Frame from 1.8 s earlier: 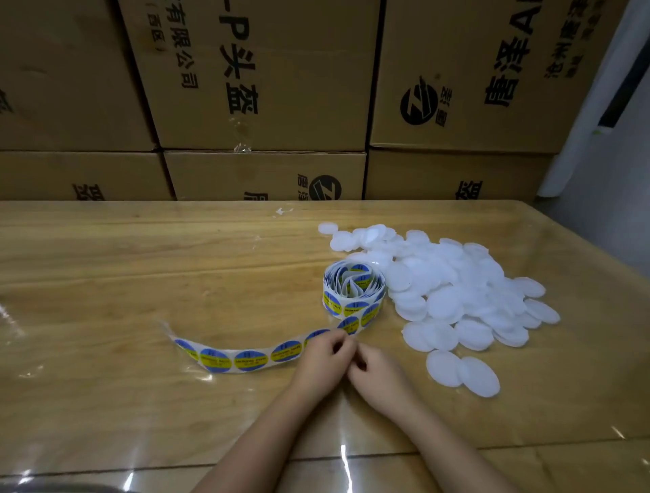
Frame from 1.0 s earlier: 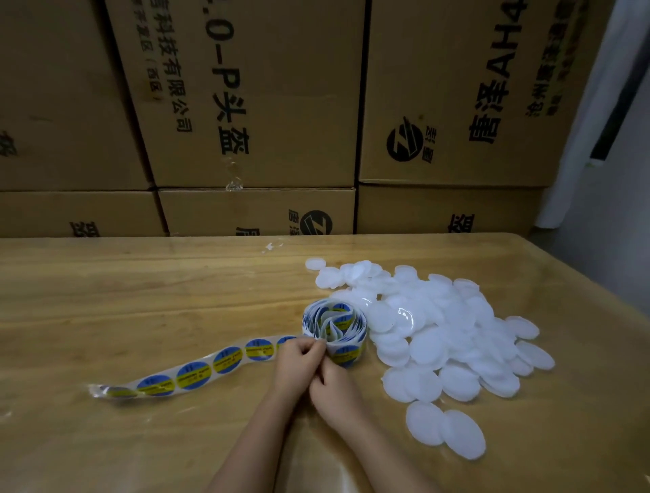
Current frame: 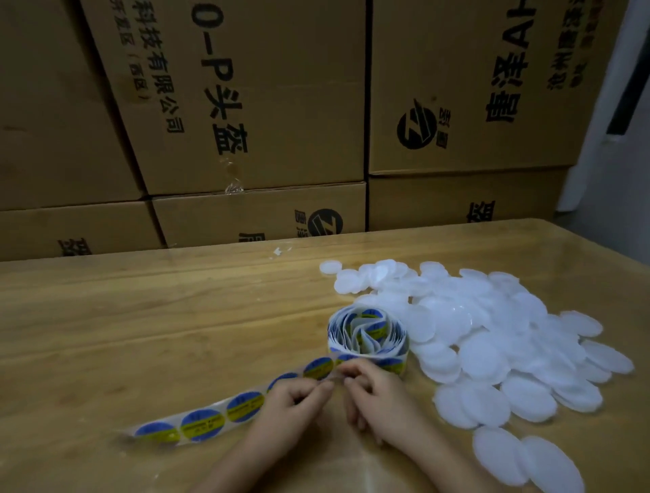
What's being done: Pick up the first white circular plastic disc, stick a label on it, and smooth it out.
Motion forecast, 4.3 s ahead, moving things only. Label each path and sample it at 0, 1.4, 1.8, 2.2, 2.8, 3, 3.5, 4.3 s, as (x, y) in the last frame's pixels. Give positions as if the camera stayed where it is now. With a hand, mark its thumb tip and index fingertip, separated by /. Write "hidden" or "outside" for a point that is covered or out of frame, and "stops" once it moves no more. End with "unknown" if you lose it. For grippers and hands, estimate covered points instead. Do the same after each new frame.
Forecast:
white plastic disc: hidden hidden hidden hidden hidden (323, 337) (300, 397) (230, 350)
round blue and yellow label: (156, 433) (156, 433) (156, 433) (156, 433) (156, 433) (156, 433) (156, 433) (234, 384)
round blue and yellow label: (202, 425) (202, 425) (202, 425) (202, 425) (202, 425) (202, 425) (202, 425) (258, 390)

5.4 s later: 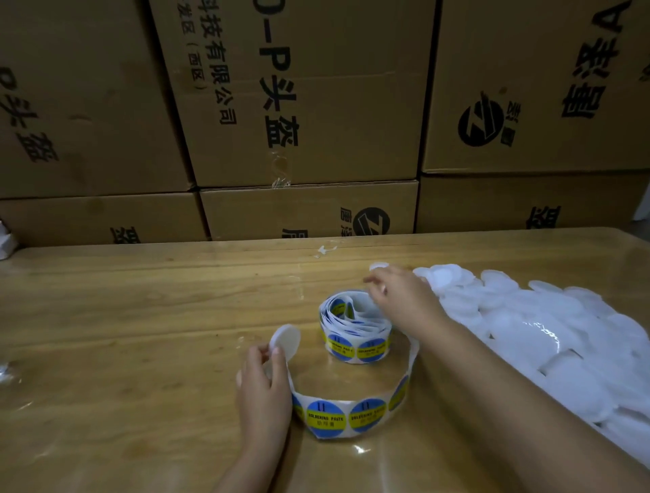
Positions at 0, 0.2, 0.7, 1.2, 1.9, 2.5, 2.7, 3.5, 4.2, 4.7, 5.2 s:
white plastic disc: (284, 343) (286, 341) (304, 345) (347, 358) (355, 384) (370, 398) (374, 399) (361, 389) (316, 339) (380, 366) (380, 361)
roll of blue and yellow labels: (355, 325) (352, 325) (364, 309) stops
round blue and yellow label: (298, 407) (299, 408) (340, 392) (365, 394) (386, 378) (384, 367) (385, 369) (386, 368) (397, 361) (403, 358) (393, 367)
round blue and yellow label: (325, 418) (326, 418) (375, 395) (407, 397) (428, 391) (427, 361) (423, 363) (418, 360) (433, 416) stops
left hand: (274, 346)/(279, 347) (276, 346)/(280, 345) (296, 347)/(301, 355) (335, 356)/(337, 354) (345, 357)/(361, 366) (363, 377)/(374, 375) (370, 382)/(381, 383) (355, 372)/(362, 377) (306, 349)/(318, 332) (369, 375)/(367, 353) (374, 374)/(376, 357)
right hand: (371, 279)/(362, 272) (355, 331)/(346, 315) (345, 362)/(341, 343) (413, 374)/(410, 377) (410, 362)/(397, 359) (380, 380)/(383, 373) (382, 380)/(385, 374) (407, 364)/(401, 368) (415, 357)/(408, 353) (411, 355)/(412, 350) (403, 363)/(403, 358)

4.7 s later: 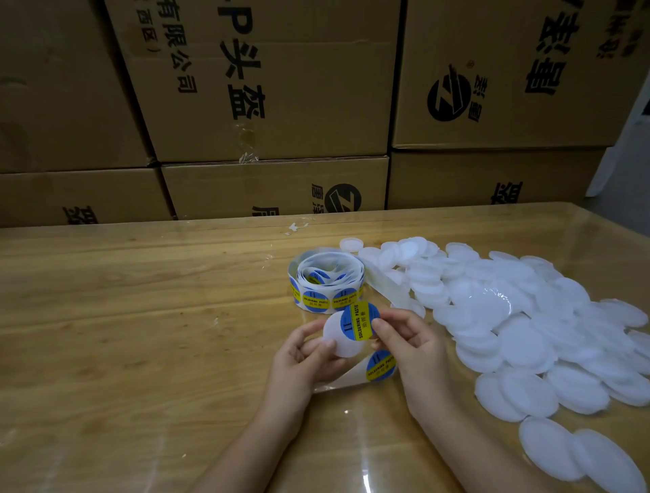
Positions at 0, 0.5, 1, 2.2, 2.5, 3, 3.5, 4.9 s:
white plastic disc: (343, 334) (343, 328) (345, 330) (345, 330) (334, 324) (329, 322) (322, 319) (342, 330)
round blue and yellow label: (360, 321) (352, 330) (350, 332) (348, 332) (334, 324) (330, 322) (323, 319) (343, 330)
left hand: (332, 343)/(331, 323) (336, 341)/(340, 326) (338, 344)/(342, 328) (336, 343)/(337, 328) (324, 335)/(327, 322) (318, 331)/(320, 320) (314, 329)/(318, 320) (336, 342)/(335, 315)
right hand: (372, 322)/(372, 316) (365, 330)/(365, 325) (363, 330)/(363, 326) (363, 329)/(360, 325) (382, 319)/(367, 322) (411, 361)/(402, 352) (324, 345)/(331, 348) (341, 336)/(347, 314)

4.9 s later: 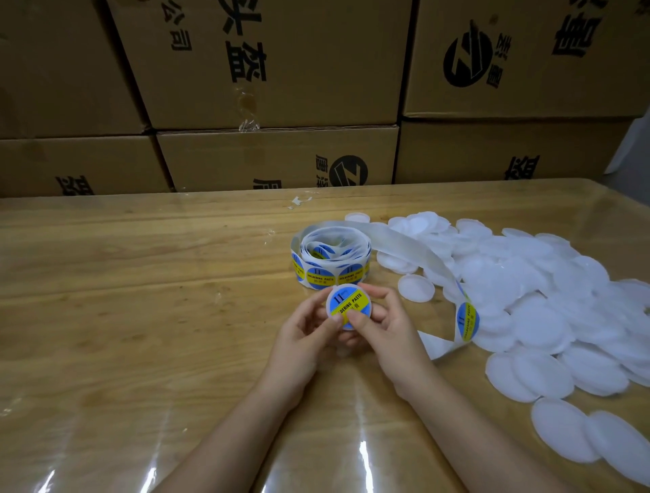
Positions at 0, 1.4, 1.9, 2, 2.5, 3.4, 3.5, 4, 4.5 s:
white plastic disc: (348, 306) (338, 310) (341, 315) (342, 315) (339, 325) (337, 329) (335, 329) (353, 321) (244, 302)
round blue and yellow label: (349, 306) (339, 310) (341, 315) (342, 315) (341, 325) (338, 329) (336, 329) (353, 321) (244, 301)
left hand: (342, 318)/(341, 290) (334, 312)/(331, 290) (328, 306)/(333, 293) (330, 308)/(334, 294) (332, 307)/(333, 304) (326, 307)/(336, 322) (320, 305)/(333, 322) (340, 323)/(342, 304) (230, 302)/(231, 288)
right hand: (347, 312)/(354, 290) (345, 320)/(341, 290) (350, 310)/(343, 295) (351, 308)/(344, 298) (326, 336)/(334, 306) (337, 328)/(329, 302) (337, 324)/(328, 302) (364, 300)/(347, 295) (370, 309)/(360, 300)

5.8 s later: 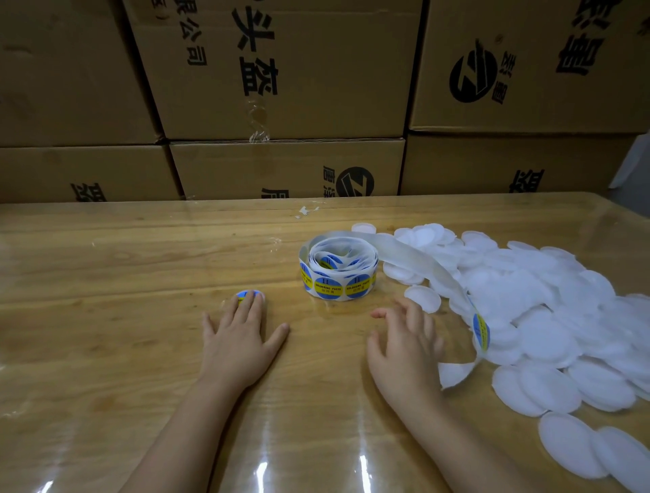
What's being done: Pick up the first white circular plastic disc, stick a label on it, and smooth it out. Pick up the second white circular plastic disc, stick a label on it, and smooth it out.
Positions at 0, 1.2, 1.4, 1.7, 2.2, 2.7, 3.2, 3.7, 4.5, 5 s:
white plastic disc: (424, 299) (351, 341) (349, 337) (348, 338) (345, 323) (340, 319) (360, 332) (314, 313) (343, 334) (344, 333)
round blue and yellow label: (480, 332) (480, 332) (480, 332) hidden hidden hidden hidden (329, 346) (353, 362) (357, 359)
left hand: (285, 319)/(261, 288) (345, 347)/(354, 332) (342, 340)/(345, 337) (343, 337)/(341, 344) (335, 325)/(335, 337) (335, 327)/(349, 321) (351, 353)/(366, 339) (299, 329)/(310, 330) (334, 343)/(332, 352) (342, 346)/(339, 351)
right hand: (375, 328)/(372, 310) (359, 338)/(348, 337) (367, 345)/(345, 330) (469, 318)/(445, 303) (465, 309)/(476, 266) (393, 342)/(389, 299) (407, 334)/(382, 304) (388, 347)/(389, 347) (381, 343)/(372, 324) (368, 342)/(364, 335)

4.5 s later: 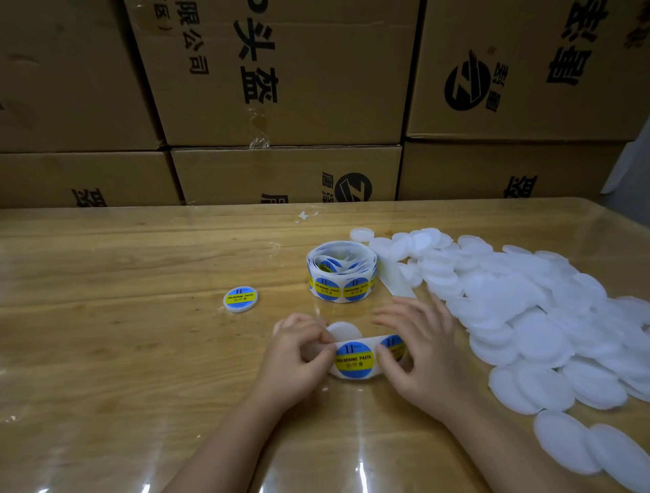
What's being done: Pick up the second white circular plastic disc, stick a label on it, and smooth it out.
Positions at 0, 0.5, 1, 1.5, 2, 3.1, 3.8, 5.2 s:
white plastic disc: (343, 334) (344, 334) (348, 344) (348, 344) (345, 339) (354, 305) (367, 321) (366, 324)
round blue and yellow label: (354, 360) (357, 358) (358, 366) (357, 371) (360, 365) (389, 302) (373, 319) (369, 325)
left hand: (335, 344)/(333, 353) (342, 347)/(339, 352) (345, 358)/(345, 365) (349, 355)/(345, 363) (345, 351)/(341, 365) (343, 322)/(329, 284) (354, 336)/(355, 317) (352, 337)/(355, 323)
right hand: (380, 344)/(372, 325) (368, 343)/(364, 336) (365, 343)/(356, 337) (366, 348)/(345, 349) (366, 346)/(363, 350) (404, 307)/(403, 300) (388, 315)/(389, 310) (385, 320)/(384, 321)

